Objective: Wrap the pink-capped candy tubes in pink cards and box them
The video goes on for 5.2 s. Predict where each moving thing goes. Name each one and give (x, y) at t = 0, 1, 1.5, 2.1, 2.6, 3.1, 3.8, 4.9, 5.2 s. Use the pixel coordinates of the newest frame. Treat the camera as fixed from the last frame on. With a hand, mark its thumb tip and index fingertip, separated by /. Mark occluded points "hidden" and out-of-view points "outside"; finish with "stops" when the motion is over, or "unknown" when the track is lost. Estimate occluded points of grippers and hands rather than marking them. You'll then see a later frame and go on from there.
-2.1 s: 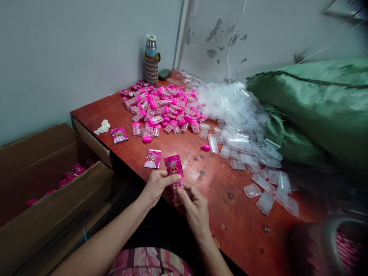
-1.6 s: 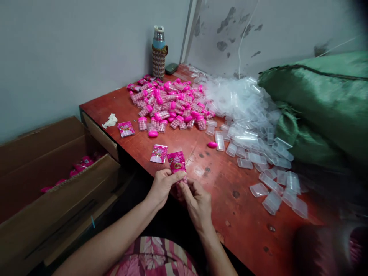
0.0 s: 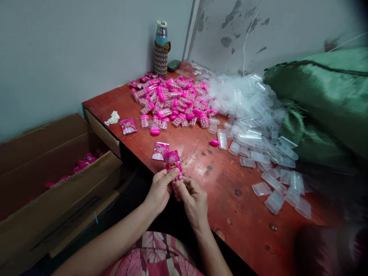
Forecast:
pink-capped candy tube: (176, 178) (179, 180) (175, 174) (68, 161) hidden hidden hidden hidden hidden
pink printed card sleeve: (173, 163) (177, 166) (173, 169) (68, 160) hidden hidden hidden hidden hidden
pink-capped candy tube: (204, 120) (204, 120) (204, 120) (204, 120) (204, 120) (204, 120) (206, 120) (176, 169) (176, 170)
pink printed card sleeve: (161, 151) (161, 151) (161, 151) (161, 151) (161, 151) (172, 162) (159, 155) (168, 153) (173, 153)
left hand: (179, 169)/(182, 172) (179, 172)/(183, 182) (177, 176)/(179, 180) (139, 154)/(139, 144) (159, 155)/(162, 148) (172, 161)/(176, 164) (156, 149)/(156, 151) (173, 156)/(173, 164) (177, 160)/(174, 166)
right hand: (179, 183)/(176, 179) (184, 181)/(188, 180) (180, 184)/(182, 179) (171, 175)/(171, 179) (170, 158)/(174, 152) (173, 159)/(174, 152) (206, 125)/(206, 125) (173, 174)/(171, 178) (176, 174)/(172, 178)

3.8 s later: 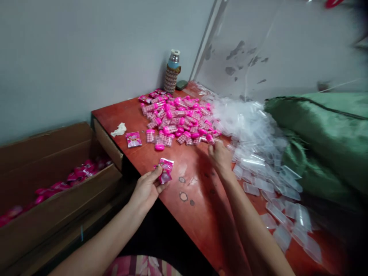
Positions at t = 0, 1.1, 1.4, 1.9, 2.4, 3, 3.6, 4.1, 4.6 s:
pink-capped candy tube: (211, 141) (180, 192) (180, 193) (182, 195) (179, 189) hidden hidden hidden hidden
pink printed card sleeve: (163, 175) (174, 175) (179, 176) (182, 179) (176, 184) hidden hidden hidden hidden
pink-capped candy tube: hidden (208, 141) (208, 141) (208, 141) (208, 141) (208, 141) (208, 141) (208, 141) (203, 157)
pink printed card sleeve: (167, 164) (167, 164) (167, 164) (167, 164) (167, 164) (167, 164) (177, 173) (172, 182) (163, 176)
left hand: (161, 168)/(160, 170) (180, 179)/(178, 187) (183, 184)/(179, 190) (184, 192)/(184, 195) (183, 196)/(182, 204) (160, 174)/(160, 162) (175, 181)/(174, 169) (177, 184)/(175, 188) (163, 177)/(164, 177)
right hand: (211, 147)/(211, 147) (177, 199)/(174, 202) (180, 198)/(175, 202) (181, 199)/(177, 204) (181, 198)/(184, 199) (182, 190)/(180, 195) (181, 174)/(185, 167) (199, 153)/(197, 154) (209, 157)/(199, 154)

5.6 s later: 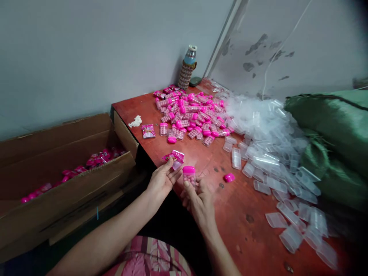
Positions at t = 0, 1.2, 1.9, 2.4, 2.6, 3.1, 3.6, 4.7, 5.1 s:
pink-capped candy tube: (189, 177) (188, 180) (181, 193) (179, 195) (178, 181) (180, 181) (183, 179) hidden hidden
pink printed card sleeve: (174, 162) (185, 164) (181, 174) (184, 177) (173, 162) (176, 165) (180, 163) hidden hidden
left hand: (173, 160)/(174, 160) (190, 172)/(189, 180) (187, 182)/(187, 191) (187, 186)/(184, 194) (180, 172)/(179, 177) (184, 175)/(185, 176) (181, 171)/(184, 178) (176, 163)/(177, 152) (177, 160)/(181, 155)
right hand: (187, 183)/(188, 181) (186, 183)/(186, 183) (186, 189)/(187, 188) (196, 170)/(194, 170) (187, 185)/(186, 180) (184, 188)/(183, 185) (187, 187)/(187, 186) (188, 178)/(187, 182) (188, 163)/(192, 158)

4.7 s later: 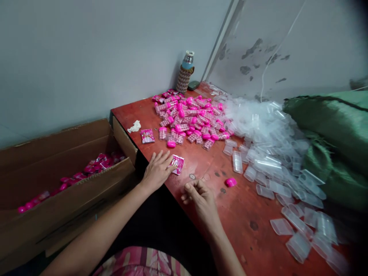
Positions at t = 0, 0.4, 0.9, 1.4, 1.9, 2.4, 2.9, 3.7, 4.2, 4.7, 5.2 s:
pink-capped candy tube: (178, 139) (178, 139) (178, 139) (175, 133) (203, 169) (207, 174) (191, 184) (190, 182) (191, 182) (192, 183) (187, 182)
pink printed card sleeve: (177, 164) (179, 163) (165, 167) (145, 161) (164, 160) (179, 167) (181, 166) (189, 164) (189, 164) (191, 166) (186, 168)
left hand: (176, 168)/(177, 157) (176, 165)/(180, 160) (172, 169)/(174, 173) (155, 163)/(154, 167) (166, 162)/(166, 163) (173, 165)/(173, 164) (178, 166)/(179, 166) (190, 170)/(190, 176) (191, 172)/(191, 177) (194, 176)/(192, 180) (189, 177)/(189, 184)
right hand: (188, 184)/(187, 189) (187, 168)/(191, 163) (177, 157)/(176, 156) (171, 132)/(177, 137) (206, 175)/(208, 174) (206, 177)/(206, 180) (192, 186)/(187, 191) (191, 185)/(186, 187) (191, 185)/(185, 184) (191, 186)/(187, 189) (192, 188)/(190, 182)

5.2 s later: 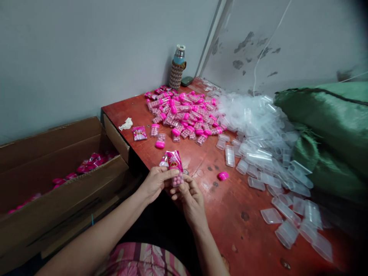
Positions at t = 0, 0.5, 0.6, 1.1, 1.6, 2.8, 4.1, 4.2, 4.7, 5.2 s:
pink-capped candy tube: (177, 176) (98, 142) (82, 146) hidden hidden hidden hidden hidden hidden hidden
pink printed card sleeve: (174, 163) (100, 142) (82, 146) hidden hidden hidden hidden hidden hidden hidden
pink-capped candy tube: (201, 139) (201, 139) (201, 139) (201, 139) (201, 139) (179, 177) (180, 177) (180, 178) (180, 179) (174, 179)
pink printed card sleeve: (164, 161) (164, 161) (164, 161) (170, 160) (173, 168) (166, 160) (177, 159) (177, 159) (178, 163) (171, 164)
left hand: (179, 171)/(178, 178) (117, 150)/(123, 145) (127, 150)/(127, 141) (167, 161)/(172, 158) (171, 166)/(172, 158) (164, 158)/(164, 158) (181, 170)/(180, 173) (181, 170)/(180, 174) (183, 172)/(183, 178) (177, 174)/(179, 180)
right hand: (182, 183)/(180, 177) (178, 177)/(177, 182) (180, 176)/(179, 181) (182, 172)/(182, 177) (181, 161)/(184, 155) (177, 180)/(180, 180) (177, 179)/(181, 179) (177, 179)/(181, 180) (180, 182)/(183, 180) (179, 185)/(179, 180)

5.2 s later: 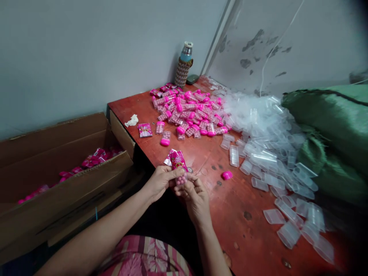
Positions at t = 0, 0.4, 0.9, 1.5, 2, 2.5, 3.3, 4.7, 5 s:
pink-capped candy tube: (181, 176) (171, 171) hidden hidden hidden hidden hidden hidden hidden
pink printed card sleeve: (178, 161) (169, 165) hidden hidden hidden hidden hidden hidden hidden
pink-capped candy tube: (166, 139) (166, 139) (166, 139) (166, 139) (166, 139) (165, 138) (175, 171) (177, 176) (179, 175)
pink printed card sleeve: (169, 159) (169, 159) (169, 159) (178, 158) (165, 163) (142, 154) (167, 152) (177, 156) (178, 157)
left hand: (185, 171)/(185, 177) (179, 174)/(178, 183) (164, 158)/(163, 147) (176, 163)/(181, 158) (167, 164)/(169, 167) (144, 153)/(145, 153) (170, 156)/(172, 161) (181, 167)/(180, 173) (183, 168)/(181, 170)
right hand: (185, 182)/(185, 177) (178, 176)/(179, 176) (189, 169)/(186, 174) (183, 161)/(188, 155) (173, 151)/(172, 150) (169, 138)/(165, 138) (177, 172)/(174, 175) (179, 175)/(175, 178) (180, 175)/(176, 176)

